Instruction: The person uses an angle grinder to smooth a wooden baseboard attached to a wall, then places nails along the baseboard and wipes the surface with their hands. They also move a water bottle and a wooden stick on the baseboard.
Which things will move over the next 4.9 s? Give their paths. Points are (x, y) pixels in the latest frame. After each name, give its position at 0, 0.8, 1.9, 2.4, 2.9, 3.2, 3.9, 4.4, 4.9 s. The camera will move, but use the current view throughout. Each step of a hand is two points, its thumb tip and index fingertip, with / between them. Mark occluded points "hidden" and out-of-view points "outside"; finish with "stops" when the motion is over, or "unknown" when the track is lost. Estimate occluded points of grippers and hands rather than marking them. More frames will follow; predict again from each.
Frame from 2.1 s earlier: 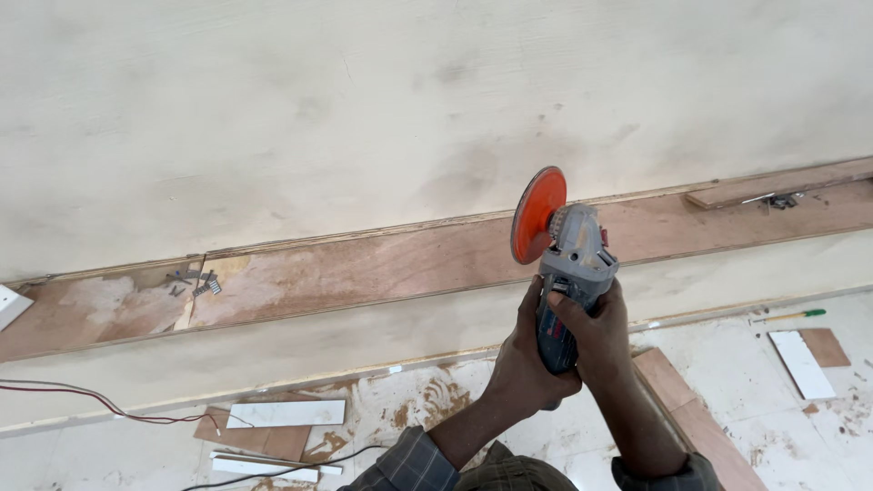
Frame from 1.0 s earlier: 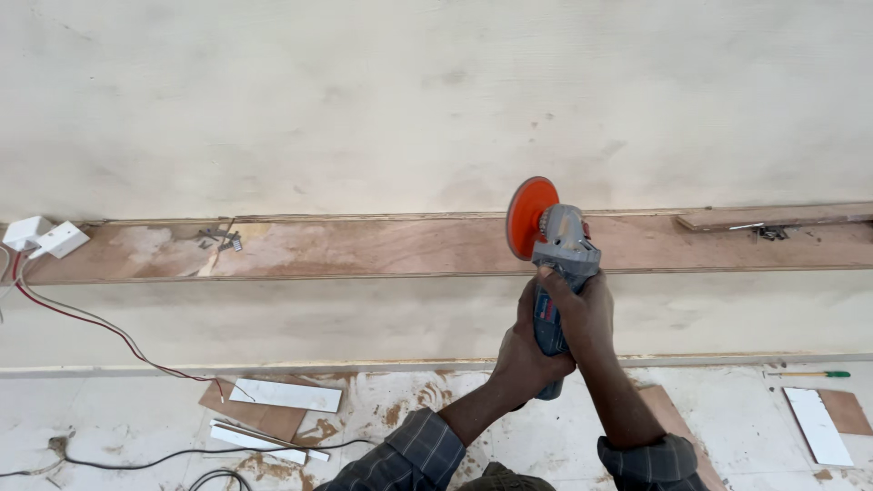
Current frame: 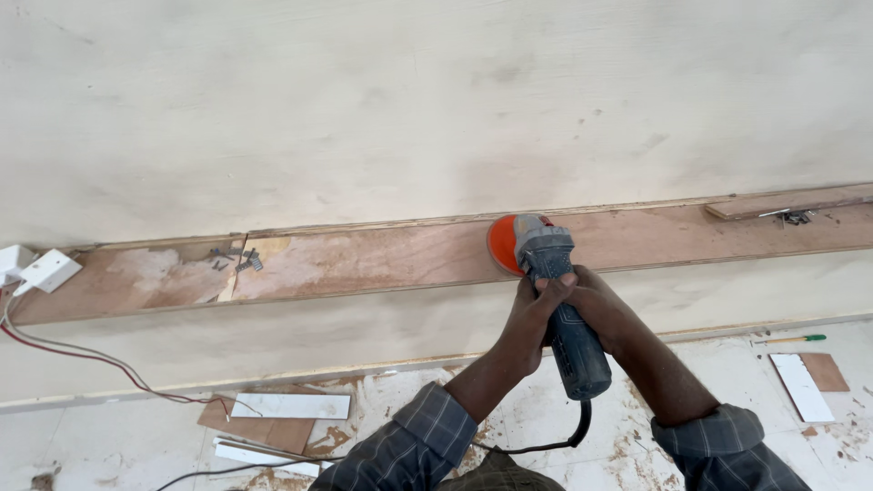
angle grinder with orange disc: (551, 280) (550, 296) (545, 297) (554, 298) (546, 300) (560, 300) (560, 302) (557, 304) (541, 305)
left hand: (564, 278)/(558, 269) (561, 291)/(556, 285) (554, 293)/(552, 291) (562, 294)/(566, 294) (556, 296)/(560, 295) (572, 296)/(573, 295) (572, 295)/(576, 296) (568, 301)/(568, 297) (552, 302)/(553, 299)
right hand: (542, 278)/(535, 277) (533, 295)/(528, 290) (529, 298)/(521, 291) (539, 296)/(535, 298) (532, 301)/(527, 302) (547, 299)/(542, 307) (547, 301)/(542, 307) (542, 305)/(537, 310) (527, 306)/(519, 302)

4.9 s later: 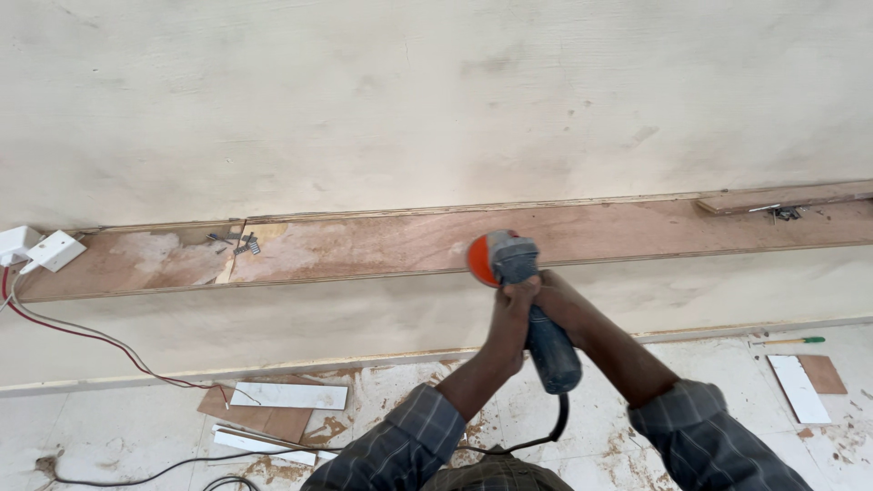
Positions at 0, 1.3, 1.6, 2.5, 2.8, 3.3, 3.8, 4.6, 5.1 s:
angle grinder with orange disc: (524, 284) (393, 248) (337, 252) (454, 250) (507, 247) (560, 244) (588, 242) (455, 248) (580, 240)
left hand: (533, 279)/(536, 279) (393, 239)/(406, 243) (333, 242)/(353, 246) (451, 238)/(465, 245) (510, 233)/(519, 243) (568, 230)/(575, 240) (596, 228)/(597, 242) (456, 235)/(468, 243) (587, 227)/(591, 237)
right hand: (510, 285)/(504, 282) (376, 247)/(379, 258) (318, 253)/(324, 265) (438, 248)/(441, 262) (494, 243)/(494, 259) (549, 237)/(547, 254) (578, 235)/(574, 253) (442, 246)/(440, 257) (569, 234)/(563, 249)

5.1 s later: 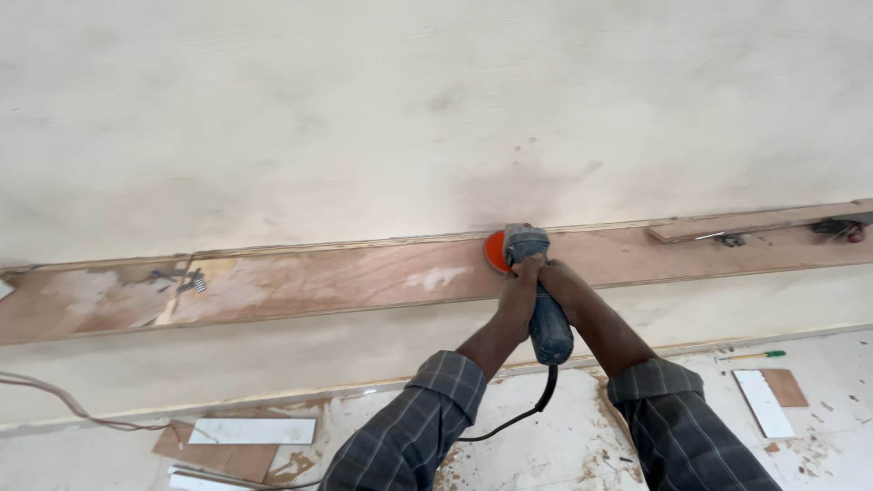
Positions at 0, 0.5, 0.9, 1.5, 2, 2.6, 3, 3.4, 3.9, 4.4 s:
angle grinder with orange disc: (532, 269) (604, 262) (538, 271) (468, 299) (465, 308) (332, 311) (487, 307) (664, 363) (765, 350) (824, 305)
left hand: (537, 256)/(544, 264) (612, 249)/(605, 261) (543, 258)/(550, 270) (473, 293)/(481, 295) (468, 303)/(468, 308) (338, 309)/(343, 309) (485, 397)/(468, 342) (643, 459)/(611, 374) (750, 433)/(707, 354) (799, 366)/(761, 304)
right hand: (521, 263)/(516, 277) (596, 255)/(591, 272) (527, 265)/(523, 281) (454, 297)/(451, 305) (451, 306)/(450, 308) (310, 319)/(317, 324) (477, 330)/(479, 314) (665, 361)/(646, 359) (761, 346)/(745, 343) (820, 300)/(804, 301)

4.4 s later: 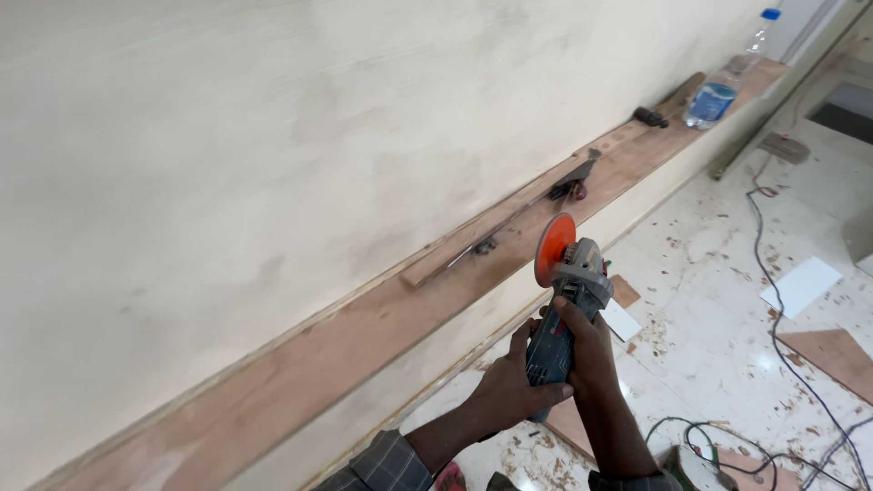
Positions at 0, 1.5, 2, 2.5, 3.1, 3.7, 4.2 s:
angle grinder with orange disc: (569, 303) (651, 218) (625, 208) (558, 225) (545, 233) (586, 220) (526, 235)
narrow plywood strip: (488, 229) (490, 218) (370, 279) (93, 458) outside outside outside
left hand: (568, 393)/(526, 319) (529, 190)/(527, 169) (423, 246)/(435, 219) (183, 432)/(204, 376) (93, 479)/(44, 459) (528, 230)/(499, 206) (576, 276)/(512, 251)
right hand: (563, 303)/(557, 299) (653, 210)/(639, 213) (628, 199)/(612, 201) (561, 219)/(547, 217) (547, 227)/(534, 226) (593, 214)/(570, 210) (546, 236)/(505, 236)

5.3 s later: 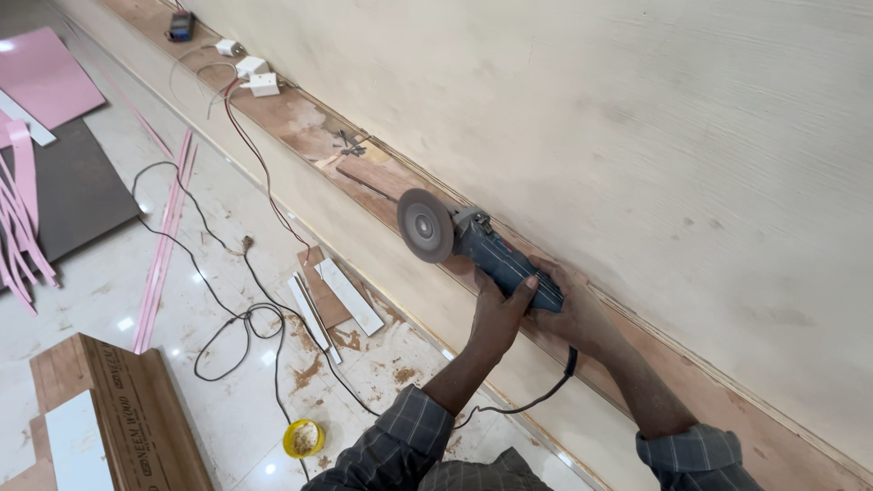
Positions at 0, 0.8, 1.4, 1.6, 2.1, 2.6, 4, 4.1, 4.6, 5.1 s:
angle grinder with orange disc: (484, 248) (509, 234) (514, 205) (508, 211) (498, 230) (488, 225) (484, 227) (483, 225) (476, 234) (476, 234)
narrow plywood strip: (404, 196) (404, 196) (420, 200) (395, 185) (352, 160) (356, 168) stops
left hand: (533, 278)/(490, 257) (522, 278)/(497, 252) (561, 297)/(540, 260) (513, 270)/(486, 231) (448, 223)/(408, 184) (497, 297)/(495, 262) (514, 326)/(504, 287) (513, 331)/(508, 293) (547, 345)/(551, 311) (620, 329)/(609, 290)
right hand: (533, 315)/(534, 258) (547, 299)/(564, 250) (551, 276)/(573, 228) (546, 278)/(569, 234) (535, 289)/(549, 249) (518, 280)/(549, 243) (537, 300)/(568, 266) (537, 301)/(567, 264) (567, 320)/(587, 282) (660, 395)/(680, 365)

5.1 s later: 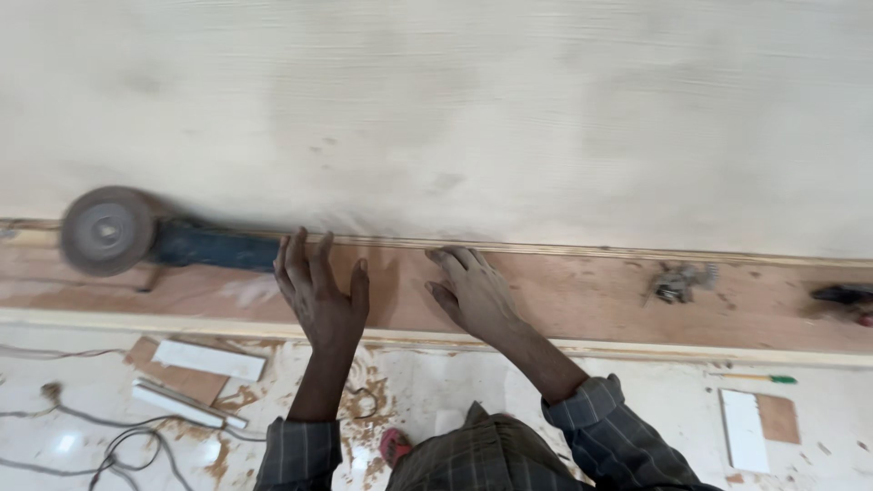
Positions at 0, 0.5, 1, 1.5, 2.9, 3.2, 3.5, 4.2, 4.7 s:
bunch of nails and screws: (679, 281) (679, 281) (679, 281) (679, 281) (679, 281) (659, 279) (669, 278) (621, 270) (596, 268)
left hand: (361, 259)/(327, 234) (630, 310)/(617, 282) (632, 280)/(627, 273) (562, 258)/(569, 243) (576, 254)/(597, 257) (579, 252)/(597, 257) (587, 253)/(602, 257) (566, 247)/(592, 247) (557, 246)/(581, 249)
right hand: (429, 287)/(431, 252) (688, 292)/(679, 272) (718, 298)/(715, 278) (675, 292)/(669, 274) (648, 284)/(655, 253) (642, 282)/(639, 265) (654, 270)/(650, 267) (628, 252)/(621, 242) (630, 276)/(625, 261)

